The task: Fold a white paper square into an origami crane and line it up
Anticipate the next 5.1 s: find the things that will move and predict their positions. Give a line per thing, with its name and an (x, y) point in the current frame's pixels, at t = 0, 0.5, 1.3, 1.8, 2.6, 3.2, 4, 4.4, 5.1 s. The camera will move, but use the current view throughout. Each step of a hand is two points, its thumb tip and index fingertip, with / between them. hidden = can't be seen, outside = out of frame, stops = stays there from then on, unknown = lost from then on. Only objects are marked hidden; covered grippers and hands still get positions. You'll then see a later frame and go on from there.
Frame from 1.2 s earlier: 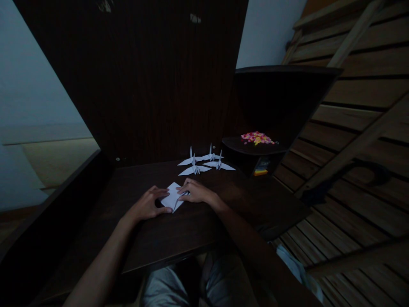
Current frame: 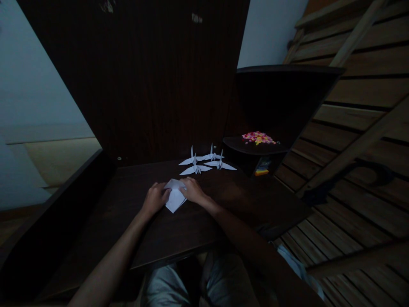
left hand: (169, 189)/(171, 187) (166, 189)/(168, 180) (165, 189)/(165, 182) (168, 190)/(165, 181) (166, 191)/(168, 188) (167, 196)/(170, 184) (167, 198)/(172, 193) (170, 194)/(172, 190) (171, 193)/(170, 182)
right hand: (180, 188)/(178, 186) (179, 187)/(178, 178) (183, 187)/(180, 178) (180, 188)/(181, 178) (180, 188)/(182, 178) (180, 187)/(182, 177) (181, 196)/(179, 192) (179, 189)/(179, 188) (180, 189)/(181, 182)

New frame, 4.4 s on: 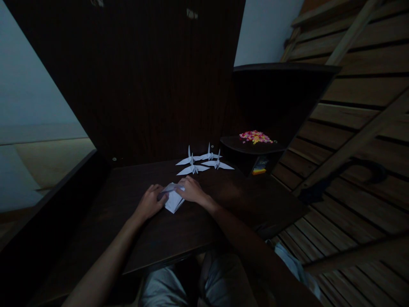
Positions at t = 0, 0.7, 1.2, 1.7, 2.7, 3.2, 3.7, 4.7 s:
partly folded white origami paper: (173, 197) (173, 193) (172, 193) (169, 193) (168, 187) stops
left hand: (167, 195)/(169, 191) (168, 194)/(166, 182) (167, 192)/(167, 184) (164, 193)/(164, 188) stops
right hand: (176, 190)/(176, 189) (177, 189)/(178, 182) (176, 190)/(179, 178) (174, 188)/(172, 185) (166, 201)/(166, 195) (165, 203)/(164, 194) (164, 203)/(165, 196) (162, 211)/(161, 195)

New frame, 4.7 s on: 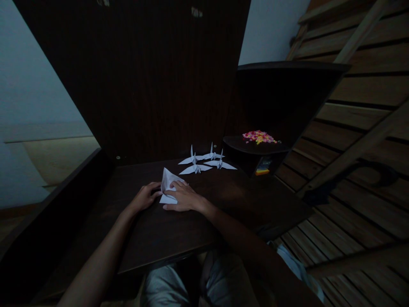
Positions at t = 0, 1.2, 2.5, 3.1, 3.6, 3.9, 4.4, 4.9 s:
partly folded white origami paper: (170, 187) (170, 187) (171, 188) (170, 189) (171, 190) (171, 193) stops
left hand: (163, 192)/(166, 187) (168, 191)/(164, 177) (167, 189)/(166, 177) (167, 189)/(166, 185) stops
right hand: (164, 210)/(163, 194) (172, 194)/(169, 183) (176, 201)/(170, 195) (173, 201)/(170, 198) (177, 188)/(177, 179) (179, 189)/(176, 184) (180, 188)/(179, 188) (176, 188)/(179, 188)

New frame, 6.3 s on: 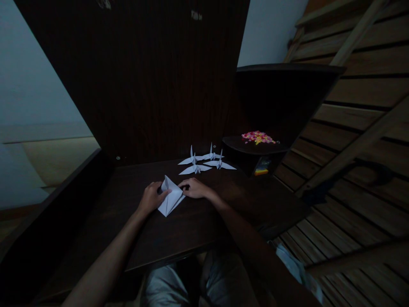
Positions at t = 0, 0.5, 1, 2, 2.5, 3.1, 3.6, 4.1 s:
right hand: (184, 193)/(175, 191) (178, 196)/(178, 194) (177, 196)/(176, 192) (176, 191)/(177, 187) (175, 206)/(177, 187) (171, 200)/(177, 186) (174, 207)/(174, 182) (176, 190)/(177, 188)

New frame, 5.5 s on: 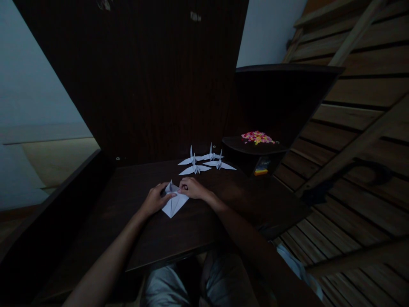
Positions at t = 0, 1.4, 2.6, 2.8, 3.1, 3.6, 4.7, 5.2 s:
left hand: (174, 194)/(173, 184) (172, 194)/(172, 195) (168, 196)/(174, 194) (169, 195)/(174, 194) (169, 195)/(173, 191) stops
right hand: (178, 192)/(180, 191) (170, 196)/(173, 192) (173, 193)/(166, 193) (171, 193)/(166, 194) (172, 194)/(164, 191) (175, 192)/(166, 189) (171, 192)/(166, 189) (172, 193)/(167, 188)

